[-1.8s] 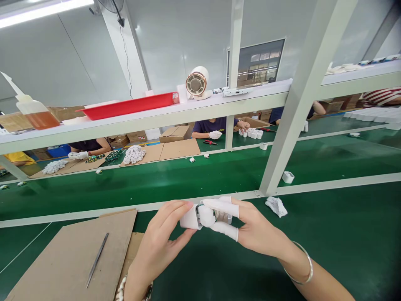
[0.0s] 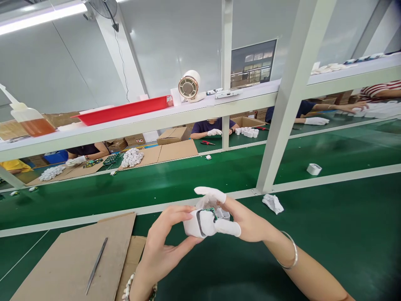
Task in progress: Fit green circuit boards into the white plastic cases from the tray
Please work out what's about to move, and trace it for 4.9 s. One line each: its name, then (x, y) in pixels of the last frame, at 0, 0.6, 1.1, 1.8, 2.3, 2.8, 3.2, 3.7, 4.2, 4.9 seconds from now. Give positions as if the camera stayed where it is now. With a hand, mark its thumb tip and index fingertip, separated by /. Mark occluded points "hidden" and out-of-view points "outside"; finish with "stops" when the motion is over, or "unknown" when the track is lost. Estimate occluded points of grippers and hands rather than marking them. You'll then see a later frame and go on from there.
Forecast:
white plastic case: (195, 224) (205, 231) (209, 232) (212, 228) (207, 221) (193, 226) (195, 227) (198, 228) (197, 229) (197, 226)
green circuit board with white padding: (207, 222) (209, 228) (211, 228) (213, 226) (210, 222) (198, 224) (203, 223) stops
left hand: (196, 234)/(193, 218) (204, 243)/(201, 226) (206, 242)/(202, 227) (207, 239)/(204, 221) (205, 233)/(197, 210) (182, 230)/(184, 212) (188, 227)/(193, 212) (187, 226)/(194, 213) (185, 227)/(194, 215) (189, 225)/(198, 216)
right hand: (212, 228)/(196, 189) (210, 241)/(192, 195) (209, 239)/(193, 199) (206, 231)/(191, 198) (205, 216)/(191, 196) (207, 226)/(198, 212) (205, 225)/(197, 220) (206, 222)/(198, 213) (217, 234)/(198, 215) (204, 227)/(198, 219)

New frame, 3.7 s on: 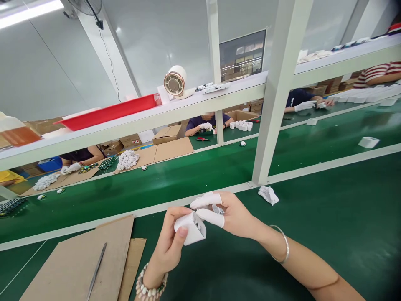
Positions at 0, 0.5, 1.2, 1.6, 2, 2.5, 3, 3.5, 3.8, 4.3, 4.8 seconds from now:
white plastic case: (190, 228) (190, 230) (190, 227) (189, 227) (191, 226) (195, 199) (216, 181) (225, 180) stops
left hand: (180, 227)/(186, 214) (177, 229)/(187, 215) (182, 226)/(191, 216) (177, 224)/(187, 215) (182, 224)/(190, 214) (197, 202)/(188, 192) (183, 208)/(179, 215) (188, 210)/(186, 220) (191, 210)/(187, 221) stops
right hand: (197, 222)/(190, 213) (207, 235)/(190, 216) (197, 227)/(190, 219) (201, 229)/(187, 216) (200, 223)/(191, 218) (194, 198)/(194, 193) (212, 183)/(213, 178) (246, 184)/(244, 178) (272, 194)/(277, 195) (272, 198)/(278, 200) (272, 200)/(278, 202)

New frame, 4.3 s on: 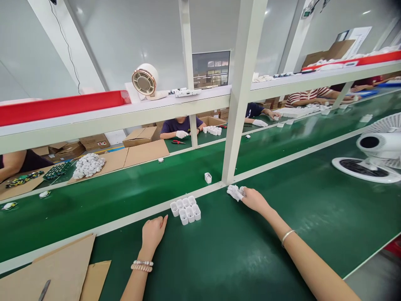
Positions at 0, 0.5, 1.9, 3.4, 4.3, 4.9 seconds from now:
right hand: (237, 195)/(242, 196) (237, 197)/(242, 198) (244, 197)/(245, 199) (251, 198)/(247, 199) (245, 194)/(245, 194) (242, 193)/(245, 190)

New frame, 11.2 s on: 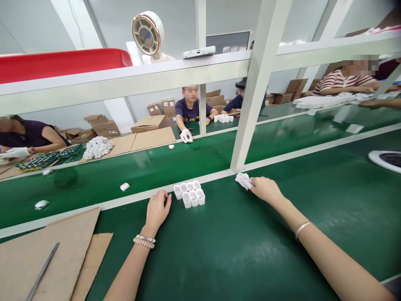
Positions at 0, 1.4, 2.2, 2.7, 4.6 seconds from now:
white plastic case: (178, 191) hidden (124, 199) (124, 212) hidden
green circuit board with white padding: (125, 186) (130, 190) (153, 195) (148, 208) (148, 196)
right hand: (252, 185)/(253, 188) (118, 188)/(122, 182) (151, 208)/(144, 186) (150, 216)/(138, 199) (139, 224)/(134, 183)

